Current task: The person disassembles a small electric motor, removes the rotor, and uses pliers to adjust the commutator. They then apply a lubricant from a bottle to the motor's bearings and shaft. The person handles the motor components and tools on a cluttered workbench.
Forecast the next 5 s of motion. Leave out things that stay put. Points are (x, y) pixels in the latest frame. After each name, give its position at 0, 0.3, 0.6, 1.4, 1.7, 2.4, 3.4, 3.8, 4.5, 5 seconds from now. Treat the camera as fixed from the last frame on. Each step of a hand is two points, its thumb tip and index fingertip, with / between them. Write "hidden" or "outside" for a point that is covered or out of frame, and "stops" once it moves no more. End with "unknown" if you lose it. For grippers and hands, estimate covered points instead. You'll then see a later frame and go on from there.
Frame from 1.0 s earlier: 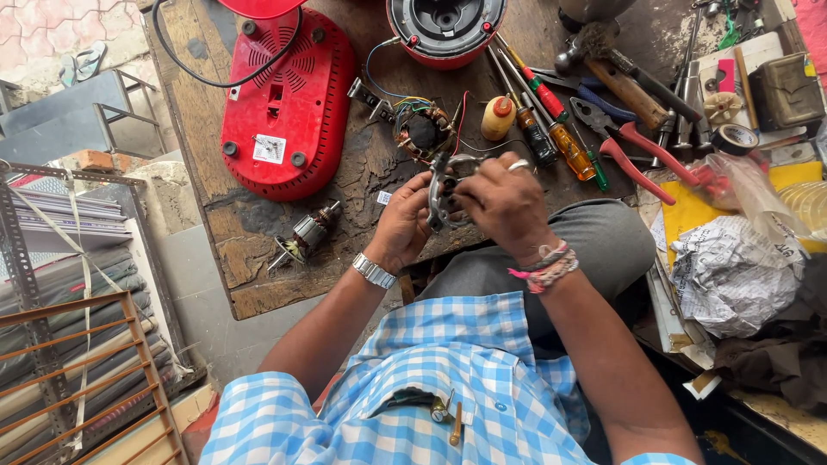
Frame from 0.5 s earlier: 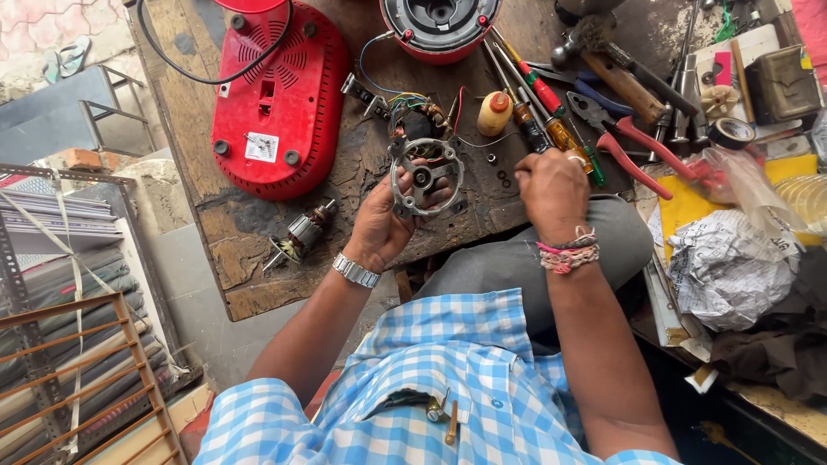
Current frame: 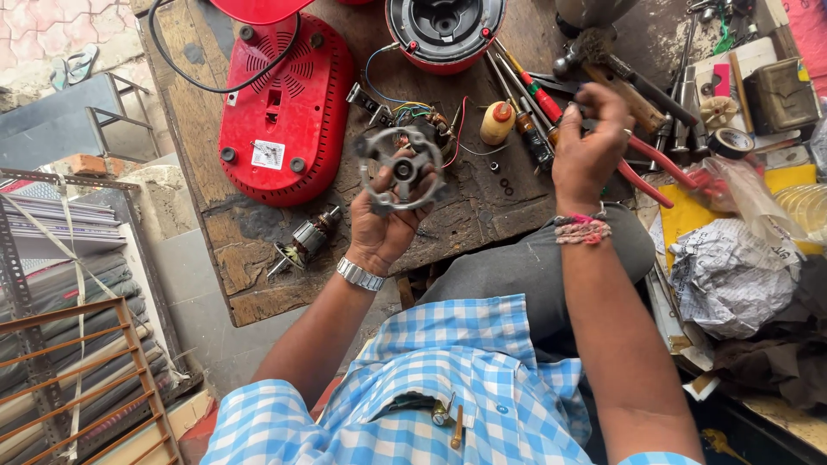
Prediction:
round metal motor end bracket: (402, 169) (404, 165) (423, 168) (427, 176) stops
oil bottle with red cap: (496, 123) (496, 123) (544, 122) (480, 176) (482, 176) (479, 181) (478, 180) (479, 179) (484, 177) (475, 181)
left hand: (385, 168)/(409, 151) (387, 164)/(407, 141) (402, 167)/(417, 154) (410, 173)/(423, 161) stops
right hand: (561, 109)/(580, 91) (489, 151)/(510, 107) (520, 139)/(551, 108) (469, 193)/(493, 154) (471, 193)/(497, 155) (469, 198)/(493, 162) (466, 197)/(491, 161) (467, 196)/(492, 161) (469, 194)/(499, 157) (464, 200)/(489, 163)

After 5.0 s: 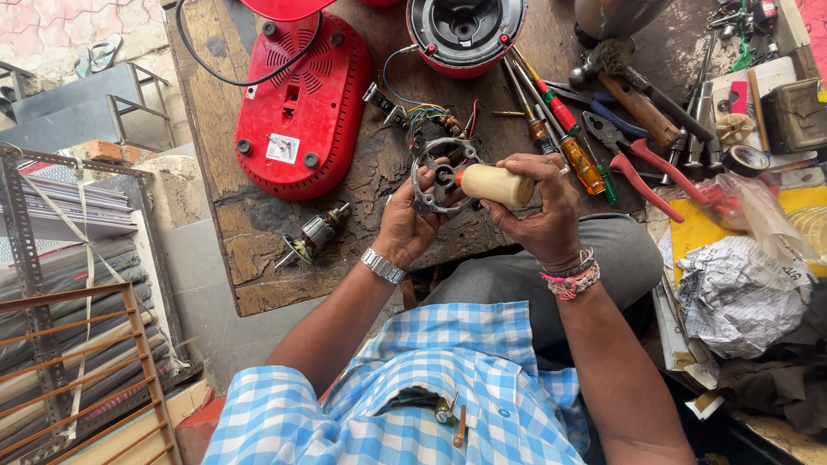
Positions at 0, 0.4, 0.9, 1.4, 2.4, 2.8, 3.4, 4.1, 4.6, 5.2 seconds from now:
oil bottle with red cap: (495, 185) (492, 188) (499, 184) (500, 184) (496, 184) (504, 185) (498, 188) (596, 138) (611, 130) (614, 131)
right hand: (482, 202)/(510, 168) (480, 208)/(505, 170) (484, 203)/(515, 165) (484, 201)/(516, 165) (482, 201)/(511, 167) (490, 203)/(521, 165) (484, 205)/(510, 167) (602, 153)/(631, 126) (629, 144)/(623, 127) (632, 143)/(631, 126)

